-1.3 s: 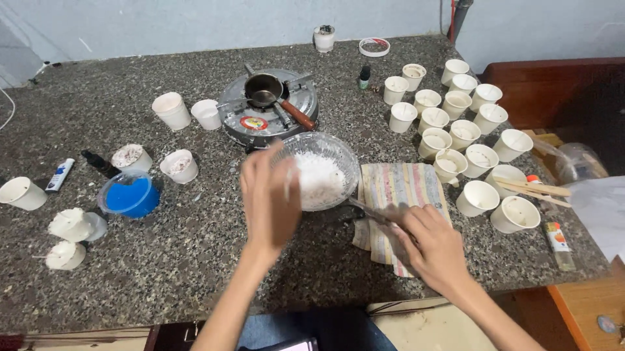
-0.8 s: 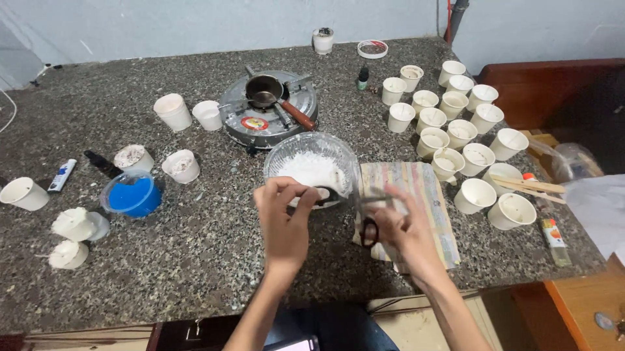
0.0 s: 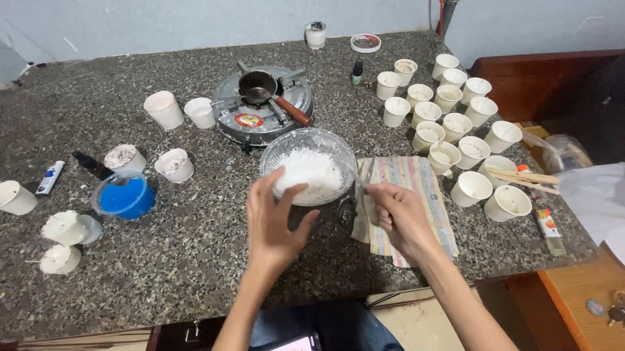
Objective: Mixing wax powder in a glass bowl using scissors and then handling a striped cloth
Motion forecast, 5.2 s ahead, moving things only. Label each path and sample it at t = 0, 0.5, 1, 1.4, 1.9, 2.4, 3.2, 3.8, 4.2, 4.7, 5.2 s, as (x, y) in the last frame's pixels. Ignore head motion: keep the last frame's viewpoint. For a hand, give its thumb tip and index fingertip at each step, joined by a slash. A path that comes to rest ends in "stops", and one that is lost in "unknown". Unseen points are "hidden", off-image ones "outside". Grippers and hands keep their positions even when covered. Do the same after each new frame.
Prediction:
black-handled metal scissors: (362, 193) (347, 147) (365, 171) (358, 186) (396, 205) (389, 196) (172, 231) (181, 234) stops
left hand: (313, 210)/(301, 190) (330, 178)/(331, 165) (290, 176)/(302, 162) (349, 206)/(299, 126) (347, 201)/(301, 126) (374, 207)/(366, 172) (174, 246)/(157, 211) (397, 199)/(410, 170) (399, 197)/(407, 171) (446, 170)/(424, 204) (417, 206)/(402, 180)
right hand: (370, 192)/(363, 190) (351, 147)/(348, 143) (376, 175)/(367, 175) (364, 188)/(359, 192) (406, 205)/(398, 210) (407, 197)/(396, 205) (327, 246)/(314, 233) (393, 221)/(401, 185) (401, 249)/(415, 207) (492, 202)/(471, 212) (519, 246)/(457, 240)

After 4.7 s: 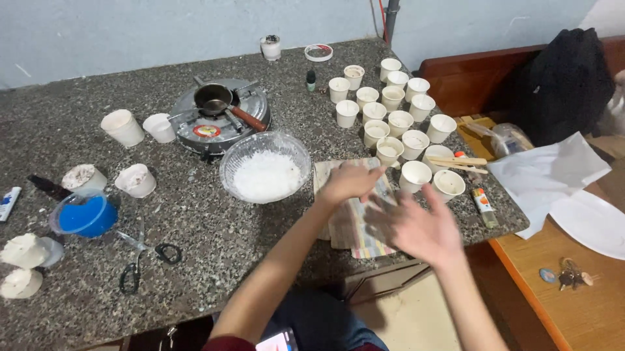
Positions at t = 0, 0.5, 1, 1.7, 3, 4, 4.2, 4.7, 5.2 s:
left hand: (385, 164)/(370, 196) (368, 200)/(353, 178) (359, 204)/(356, 182) (354, 221)/(351, 197) (350, 228)/(356, 210) (358, 237)/(357, 225) (358, 243)/(360, 226) (365, 253)/(359, 228) (355, 191)/(368, 200)
right hand: (419, 187)/(400, 197) (449, 223)/(401, 225) (360, 199)/(365, 170) (353, 225)/(352, 190) (383, 261)/(383, 233) (365, 223)/(369, 212) (368, 231)/(365, 212) (385, 252)/(369, 226) (409, 190)/(386, 208)

